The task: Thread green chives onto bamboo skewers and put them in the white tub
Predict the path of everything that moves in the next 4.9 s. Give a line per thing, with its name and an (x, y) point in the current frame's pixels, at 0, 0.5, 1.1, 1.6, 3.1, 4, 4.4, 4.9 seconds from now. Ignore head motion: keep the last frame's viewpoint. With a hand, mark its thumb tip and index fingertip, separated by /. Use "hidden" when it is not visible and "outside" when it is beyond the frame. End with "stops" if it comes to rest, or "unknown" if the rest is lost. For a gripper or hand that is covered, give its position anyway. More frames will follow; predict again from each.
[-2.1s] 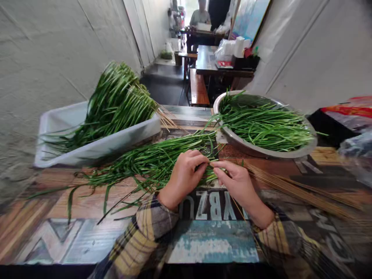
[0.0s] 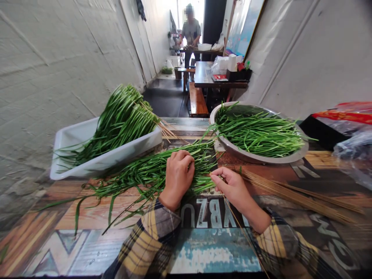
bamboo skewer: (232, 213) (232, 213) (231, 205) (232, 205) (231, 203) (232, 204) (232, 206) (240, 196)
small bunch of green chives: (202, 184) (202, 185) (207, 181) (208, 182) (208, 181) (209, 177) (205, 178) (203, 174)
left hand: (193, 162)/(195, 164) (200, 166)/(202, 167) (206, 169)/(208, 171) (205, 169)/(208, 173) (206, 172)/(209, 174) (211, 175)/(213, 177) (212, 174)/(214, 159) (208, 187)/(215, 164)
right hand: (212, 176)/(211, 179) (212, 175)/(211, 178) (213, 173)/(211, 173) (213, 174)/(209, 171) (214, 174)/(213, 164) (217, 170)/(212, 169) (214, 171)/(212, 170) (226, 165)/(220, 164)

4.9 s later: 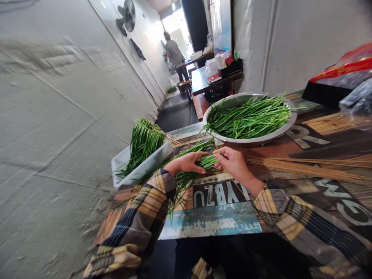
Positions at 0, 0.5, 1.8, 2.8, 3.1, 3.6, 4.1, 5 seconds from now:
bamboo skewer: (231, 175) (238, 168) (234, 184) (233, 185) (231, 185) (228, 194) (227, 197) (231, 191)
small bunch of green chives: (201, 165) (195, 160) (196, 171) (198, 173) (194, 176) (198, 172) (196, 183) (202, 174)
left hand: (207, 174)/(212, 156) (174, 155)/(175, 143) (213, 156)/(204, 162) (215, 155)/(204, 167) (217, 158)/(205, 169) (201, 184)/(199, 177) (195, 172)/(196, 171) (192, 162)/(194, 162)
right hand: (213, 154)/(212, 155) (223, 144)/(220, 145) (215, 152)/(210, 159) (210, 159)/(212, 168) (214, 154)/(212, 160) (207, 160)/(210, 166) (203, 174)/(206, 177) (209, 160)/(212, 165)

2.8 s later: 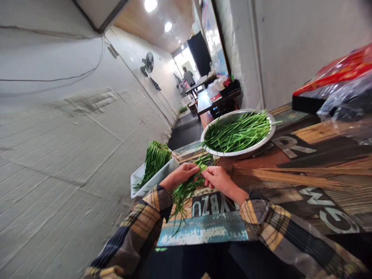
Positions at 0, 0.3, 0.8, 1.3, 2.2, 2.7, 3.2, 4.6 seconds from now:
bamboo skewer: (221, 194) (218, 193) (220, 203) (218, 206) (223, 201) (219, 195) (217, 196) (216, 194)
small bunch of green chives: (191, 183) (187, 185) (195, 184) (194, 194) (198, 186) stops
left hand: (201, 168)/(196, 178) (204, 170)/(197, 180) (197, 194)/(197, 188) (195, 184)/(196, 183) (192, 175)/(195, 175) (194, 173)/(196, 174) (192, 173)/(195, 170) (197, 177)/(200, 173)
right hand: (200, 172)/(203, 180) (202, 167)/(203, 172) (201, 173)/(204, 178) (198, 185)/(201, 187) (204, 173)/(207, 177) (205, 172)/(209, 177) (204, 177)/(208, 181) (205, 176)/(208, 180)

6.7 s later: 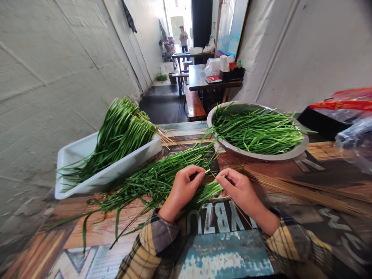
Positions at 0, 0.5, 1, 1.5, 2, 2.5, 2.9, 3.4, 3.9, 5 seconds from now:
left hand: (204, 173)/(207, 176) (210, 177)/(213, 179) (207, 176)/(210, 180) (207, 176)/(210, 179) (207, 175)/(210, 179) (208, 176)/(211, 182) (213, 181)/(215, 189) (186, 166)/(189, 165) (189, 167)/(191, 167) (204, 174)/(208, 173)
right hand: (217, 178)/(217, 182) (216, 181)/(211, 180) (216, 181)/(211, 179) (216, 181)/(210, 179) (216, 181)/(209, 179) (216, 181)/(212, 168) (215, 181)/(216, 181) (214, 180)/(216, 181) (214, 181)/(215, 181) (214, 181)/(209, 177)

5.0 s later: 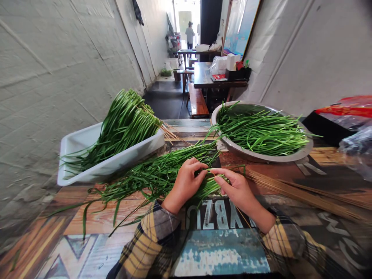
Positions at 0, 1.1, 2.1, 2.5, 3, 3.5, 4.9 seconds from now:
left hand: (206, 171)/(209, 170) (207, 170)/(210, 174) (211, 173)/(214, 178) (202, 172)/(205, 171) (204, 178)/(205, 178) (201, 168)/(203, 170) (208, 173)/(211, 176)
right hand: (215, 178)/(210, 174) (216, 177)/(213, 175) (216, 176)/(218, 175) (214, 178)/(213, 174) (213, 180)/(211, 177) (216, 178)/(212, 175) (216, 178)/(212, 174)

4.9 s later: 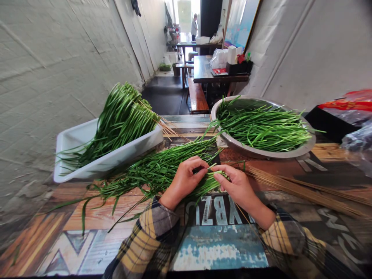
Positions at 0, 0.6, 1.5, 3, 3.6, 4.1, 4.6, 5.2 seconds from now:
bamboo skewer: (235, 202) (233, 200) (236, 209) (238, 211) (237, 206) stops
left hand: (207, 170)/(210, 173) (208, 171)/(212, 175) (192, 161)/(193, 164) (203, 163)/(206, 164) (208, 167)/(211, 169) (205, 167)/(209, 167) (207, 168)/(211, 170) (207, 169)/(210, 171)

